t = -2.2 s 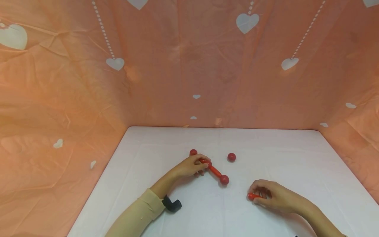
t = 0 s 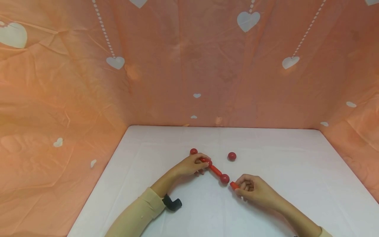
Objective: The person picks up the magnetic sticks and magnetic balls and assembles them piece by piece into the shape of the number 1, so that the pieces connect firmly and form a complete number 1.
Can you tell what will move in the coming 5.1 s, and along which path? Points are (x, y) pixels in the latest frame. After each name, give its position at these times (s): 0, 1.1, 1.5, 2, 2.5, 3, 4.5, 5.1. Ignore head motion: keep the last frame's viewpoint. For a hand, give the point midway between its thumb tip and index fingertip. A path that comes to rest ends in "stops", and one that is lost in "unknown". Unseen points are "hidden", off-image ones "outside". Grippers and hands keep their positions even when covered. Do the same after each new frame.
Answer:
red magnetic stick: (236, 188) (234, 188) (233, 189) (228, 194) stops
right hand: (234, 191) (231, 189) (232, 189) (231, 186) (233, 174) (233, 165) (231, 158) (230, 158)

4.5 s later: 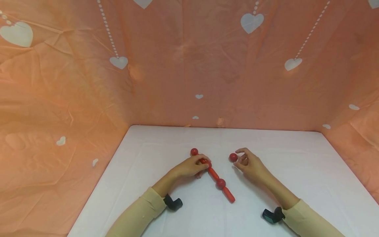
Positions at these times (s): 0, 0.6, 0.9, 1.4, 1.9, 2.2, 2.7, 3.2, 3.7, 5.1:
red magnetic ball: (233, 157) (233, 157) (233, 158) (236, 159) (240, 164) (242, 167) (246, 174) (246, 183) (245, 194) (241, 200)
left hand: (208, 166) (207, 163) (208, 162) (217, 174) (223, 185) (224, 188) (226, 189) (225, 189) (224, 189) (225, 186)
right hand: (233, 159) (231, 159) (231, 159) (234, 161) (238, 166) (240, 169) (243, 176) (243, 186) (244, 197) (240, 203)

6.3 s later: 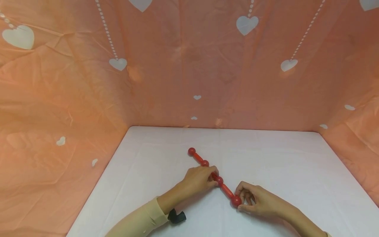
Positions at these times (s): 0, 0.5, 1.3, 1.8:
red magnetic ball-and-stick chain: (205, 164) (206, 162) (209, 158) (213, 156)
red magnetic stick: (227, 191) (226, 191) (222, 188) (219, 186)
red magnetic ball: (236, 201) (234, 201) (228, 199) (222, 198)
right hand: (235, 204) (233, 204) (227, 202) (222, 201)

